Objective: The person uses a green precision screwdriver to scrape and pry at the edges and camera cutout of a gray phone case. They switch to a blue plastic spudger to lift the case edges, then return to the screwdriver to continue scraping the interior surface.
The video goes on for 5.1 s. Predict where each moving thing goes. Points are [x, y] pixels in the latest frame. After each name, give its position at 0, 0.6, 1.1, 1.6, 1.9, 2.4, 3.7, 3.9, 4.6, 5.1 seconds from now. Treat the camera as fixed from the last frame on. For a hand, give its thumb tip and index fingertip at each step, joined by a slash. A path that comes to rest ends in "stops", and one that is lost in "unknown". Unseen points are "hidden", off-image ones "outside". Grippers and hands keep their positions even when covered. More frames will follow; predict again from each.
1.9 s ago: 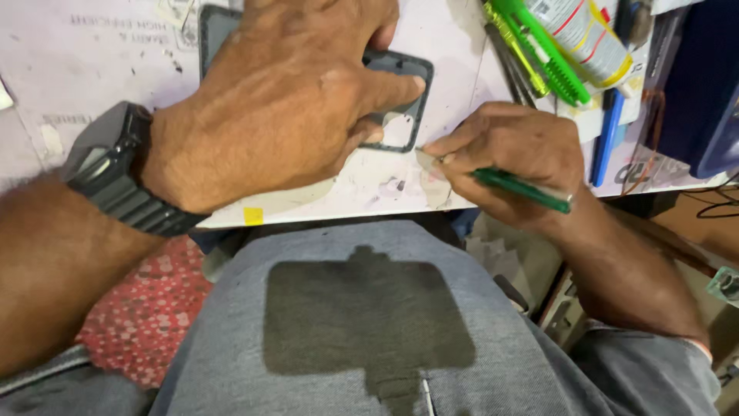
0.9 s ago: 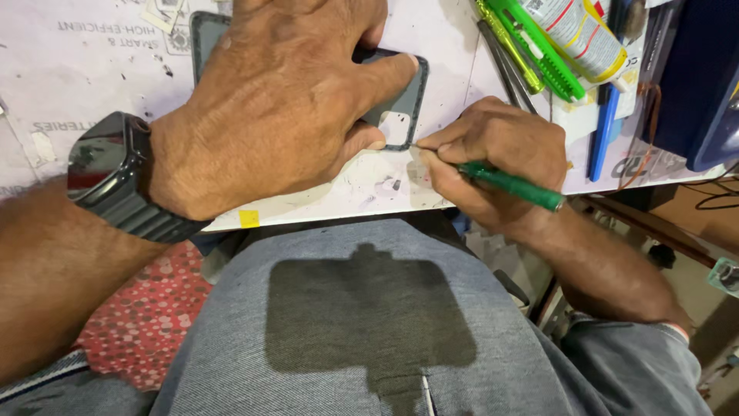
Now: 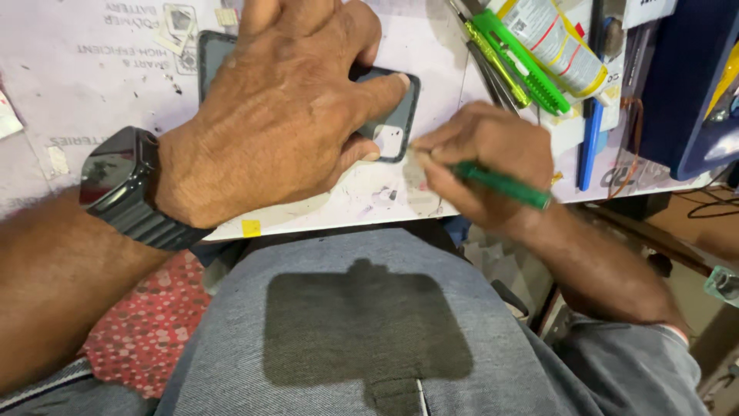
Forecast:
gray phone back case: [381, 116] [380, 117] [379, 120] [376, 118] [381, 130] [378, 119] [394, 87] [401, 92] [382, 81] [349, 91]
green precision screwdriver: [487, 179] [485, 177] [496, 141] [487, 151] [490, 170] [494, 136] hidden hidden hidden [483, 131]
left hand: [378, 151]/[390, 99] [378, 152]/[391, 100] [375, 156]/[402, 95] [378, 156]/[406, 93] [379, 157]/[411, 94] [372, 158]/[402, 99] [416, 42]/[394, 34] [422, 52]/[408, 47] [348, 90]/[347, 86] unknown
right hand: [417, 152]/[447, 148] [416, 159]/[444, 154] [417, 126]/[449, 126] [423, 143]/[447, 139] [428, 137]/[454, 136] [418, 134]/[442, 127] [469, 43]/[443, 54] [448, 41]/[440, 55] [427, 114]/[442, 100] [380, 187]/[373, 102]

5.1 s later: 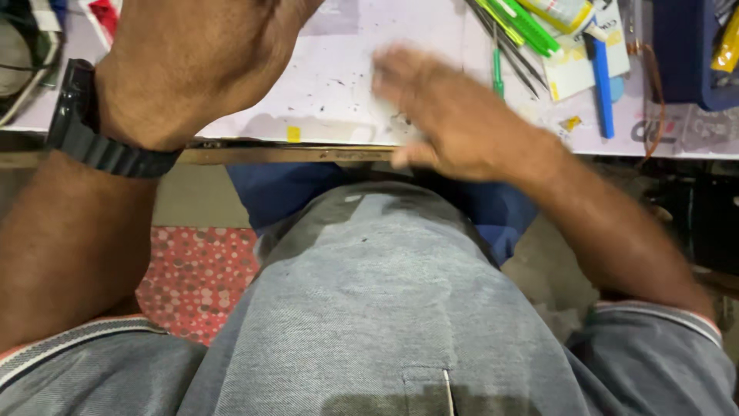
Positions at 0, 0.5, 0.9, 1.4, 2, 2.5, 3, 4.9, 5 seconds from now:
gray phone back case: [342, 31] [307, 40] [333, 82] [375, 79] [380, 82] [369, 87] [370, 86] hidden [366, 69]
blue plastic spudger with brush head: [602, 74] [602, 74] [607, 64] [612, 53] [436, 111] [440, 110] [444, 90] [469, 99] [446, 94]
right hand: [396, 152]/[385, 66] [327, 226]/[313, 174] [541, 56]/[550, 41] [616, 75]/[632, 41] [479, 108]/[445, 85] [482, 118]/[455, 102] [488, 130]/[456, 118] [497, 115]/[485, 105] [474, 117]/[475, 102]

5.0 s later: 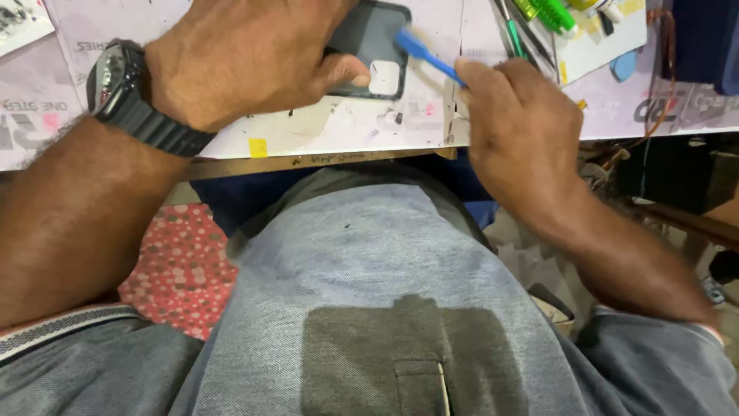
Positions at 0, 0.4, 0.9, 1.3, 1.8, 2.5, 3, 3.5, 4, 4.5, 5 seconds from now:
gray phone back case: [360, 42] [359, 37] [358, 36] [355, 36] [354, 33] [347, 78] [341, 99] [363, 100] [364, 100] [349, 123] [341, 120]
blue plastic spudger with brush head: [450, 72] [459, 71] [411, 98] [412, 89] [399, 101] [487, 49] [508, 65] [528, 82] [549, 98] stops
left hand: [358, 80]/[353, 3] [366, 67]/outside [363, 67]/outside [367, 68]/outside [366, 65]/[350, 1] [352, 33]/outside [346, 47]/[350, 31] [365, 51]/[367, 33] [372, 51]/[381, 31] [387, 42]/[367, 44] [390, 35]/[371, 46]
right hand: [478, 97]/[479, 80] [439, 91]/[452, 58] [438, 114]/[422, 100] [446, 112]/[437, 99] [432, 109]/[424, 101] [445, 61]/[462, 41] [437, 36]/[412, 48] [412, 21]/[410, 34] [417, 45]/[416, 33] [402, 37]/[409, 38] [404, 37]/[408, 42]

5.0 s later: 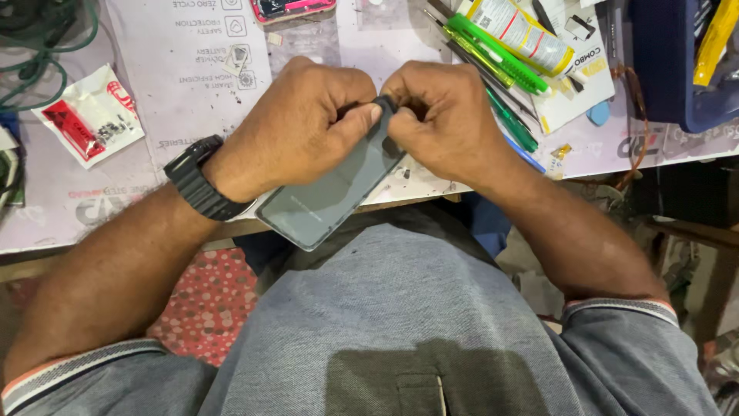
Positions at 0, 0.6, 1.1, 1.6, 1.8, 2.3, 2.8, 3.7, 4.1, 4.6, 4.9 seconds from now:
gray phone back case: [339, 180] [345, 174] [344, 172] [343, 173] [341, 172] [343, 169] [343, 169] [341, 161] [341, 163] [336, 161] [335, 158]
blue plastic spudger with brush head: [522, 154] hidden hidden hidden hidden hidden hidden hidden hidden [459, 98] [477, 115]
left hand: [376, 109]/[361, 118] [373, 100]/[355, 113] [372, 100]/[357, 115] [371, 102]/[355, 115] [372, 103]/[353, 115] [371, 96]/[350, 111] [372, 100]/[347, 114] [364, 88]/[349, 105] [367, 91]/[347, 108] [364, 97]/[342, 107] [347, 91]/[334, 91]
right hand: [390, 106]/[394, 109] [407, 106]/[407, 120] [417, 114]/[407, 122] [414, 120]/[408, 126] [429, 125]/[406, 126] [428, 122]/[416, 126] [417, 117]/[410, 126] [438, 119]/[418, 119] [424, 129]/[414, 129] [472, 98]/[453, 81] [460, 115]/[472, 96]

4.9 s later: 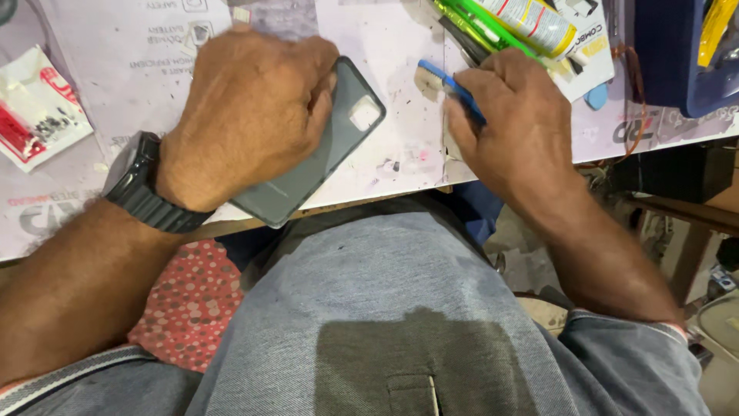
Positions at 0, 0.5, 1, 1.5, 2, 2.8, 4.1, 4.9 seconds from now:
gray phone back case: [321, 153] [329, 132] [331, 134] [332, 137] [326, 153] [337, 128] [339, 137] [336, 138]
green precision screwdriver: [489, 104] [489, 104] [489, 104] [489, 104] [489, 104] [472, 148] [426, 99] [399, 131]
blue plastic spudger with brush head: [471, 104] [448, 108] [443, 139] [440, 163] [638, 23] stops
left hand: [333, 79]/[318, 78] [353, 154]/[342, 96] [352, 163]/[340, 106] [348, 162]/[345, 105] [338, 146]/[345, 103] [349, 163]/[350, 110] [342, 174]/[347, 116] [331, 169]/[338, 119]
right hand: [453, 104]/[466, 84] [449, 107]/[409, 94] [431, 128]/[400, 119] [479, 169]/[445, 154] [524, 97]/[527, 95] [479, 154]/[479, 145] [413, 117]/[430, 89] [399, 154]/[406, 122]

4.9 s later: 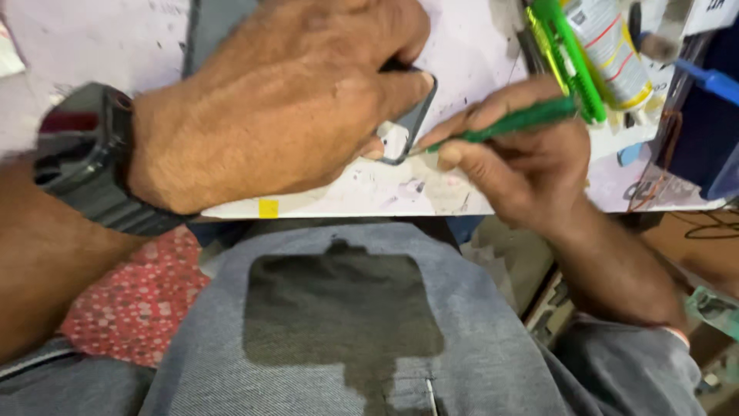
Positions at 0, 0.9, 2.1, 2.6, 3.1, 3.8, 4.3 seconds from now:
green precision screwdriver: [499, 128] [492, 142] [512, 128] [512, 130] [504, 143] [506, 146] [512, 146]
left hand: [380, 150]/[409, 94] [382, 147]/[414, 97] [380, 159]/[412, 96] [380, 160]/[424, 90] stops
right hand: [455, 150]/[478, 117] [447, 159]/[473, 128] [456, 142]/[485, 118] [455, 140]/[484, 118] [457, 150]/[489, 123] [445, 153]/[476, 123] [460, 146]/[494, 124]

